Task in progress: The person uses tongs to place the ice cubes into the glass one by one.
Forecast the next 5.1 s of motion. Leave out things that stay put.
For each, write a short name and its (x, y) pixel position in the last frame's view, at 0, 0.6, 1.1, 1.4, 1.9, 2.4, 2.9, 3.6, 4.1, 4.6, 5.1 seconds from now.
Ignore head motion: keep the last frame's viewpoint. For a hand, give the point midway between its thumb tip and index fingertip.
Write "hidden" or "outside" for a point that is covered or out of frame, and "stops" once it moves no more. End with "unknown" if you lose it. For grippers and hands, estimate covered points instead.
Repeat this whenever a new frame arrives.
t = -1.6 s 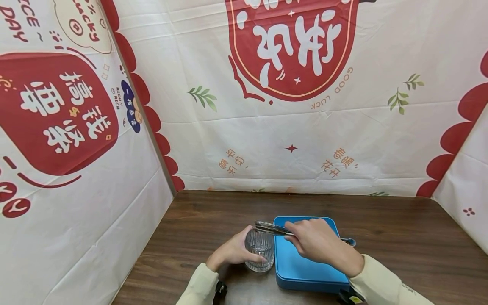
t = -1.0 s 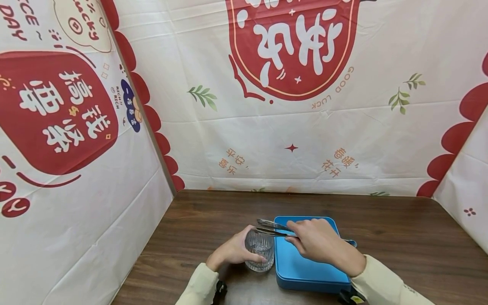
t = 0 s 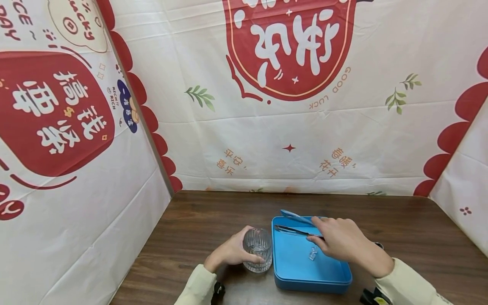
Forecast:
metal tongs: (308, 230) (320, 231) (328, 234) (331, 237) (334, 241) (333, 246) (332, 246) (332, 246) (332, 247) (331, 245) (324, 238)
clear ice cube: (314, 251) (314, 251) (314, 251) (314, 251) (314, 251) (314, 251) (314, 251) (314, 247) (313, 245) (312, 243) (303, 233)
right hand: (317, 232) (329, 234) (339, 239) (342, 241) (345, 244) (346, 250) (345, 250) unknown

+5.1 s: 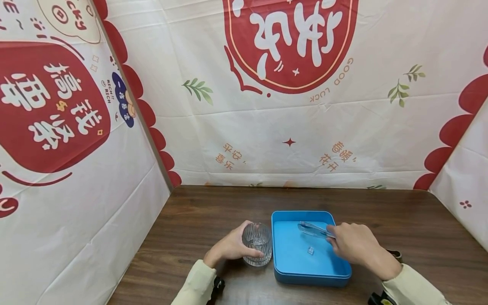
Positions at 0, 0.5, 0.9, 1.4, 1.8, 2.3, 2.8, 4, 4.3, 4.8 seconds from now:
metal tongs: (324, 233) (322, 229) (320, 223) (317, 220) (312, 219) (305, 220) (296, 222) (287, 227) stops
clear ice cube: (303, 228) (301, 223) (297, 217) (292, 212) (286, 212) (279, 212) (270, 215) (261, 220) (261, 221) (259, 239)
right hand: (334, 236) (331, 234) (331, 231) (327, 228) (323, 228) (318, 229) (310, 232) (299, 236) stops

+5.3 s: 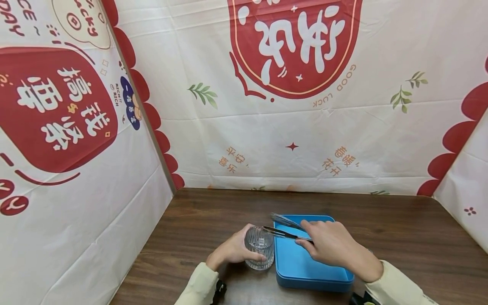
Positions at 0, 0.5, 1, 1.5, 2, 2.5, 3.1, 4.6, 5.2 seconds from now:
metal tongs: (296, 231) (309, 233) (320, 237) (329, 245) (334, 253) (333, 258) (333, 259) (330, 258) (326, 251)
clear ice cube: (313, 255) (313, 255) (313, 255) (313, 255) (313, 255) (313, 255) (313, 256) (309, 255) (303, 248)
right hand: (308, 240) (320, 242) (329, 243) (338, 249) (344, 255) (342, 260) (346, 265) (344, 263) (338, 257)

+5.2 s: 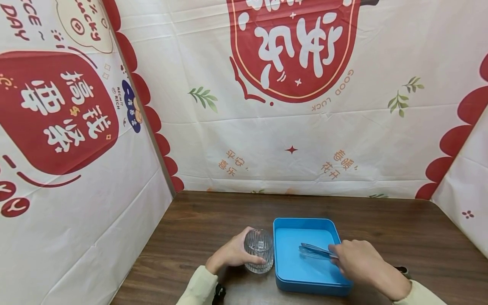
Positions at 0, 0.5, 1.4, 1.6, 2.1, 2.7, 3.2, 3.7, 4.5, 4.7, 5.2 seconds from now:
metal tongs: (325, 253) (322, 247) (323, 238) (322, 237) (322, 231) (313, 228) (300, 230) (293, 233) (290, 238) (291, 238) (299, 236)
clear ice cube: (303, 251) (300, 242) (298, 231) (298, 228) (295, 224) (286, 218) (273, 222) (267, 225) (261, 245) hidden hidden
right hand: (338, 259) (336, 257) (335, 248) (336, 247) (336, 243) (328, 237) (316, 240) (309, 242) (303, 246) (303, 245) (310, 244)

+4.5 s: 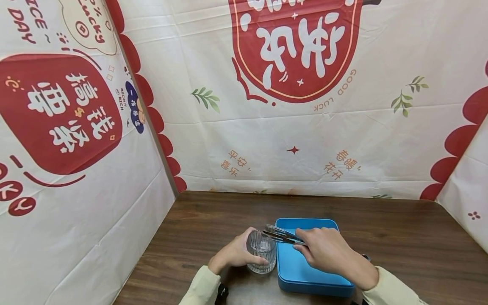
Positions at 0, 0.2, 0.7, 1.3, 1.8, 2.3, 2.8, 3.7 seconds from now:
metal tongs: (292, 238) (294, 238) (301, 237) (315, 234) (335, 230) (355, 226) (372, 229) (381, 232)
right hand: (305, 247) (305, 246) (312, 245) (325, 242) (344, 237) (363, 229) (380, 232) (390, 234)

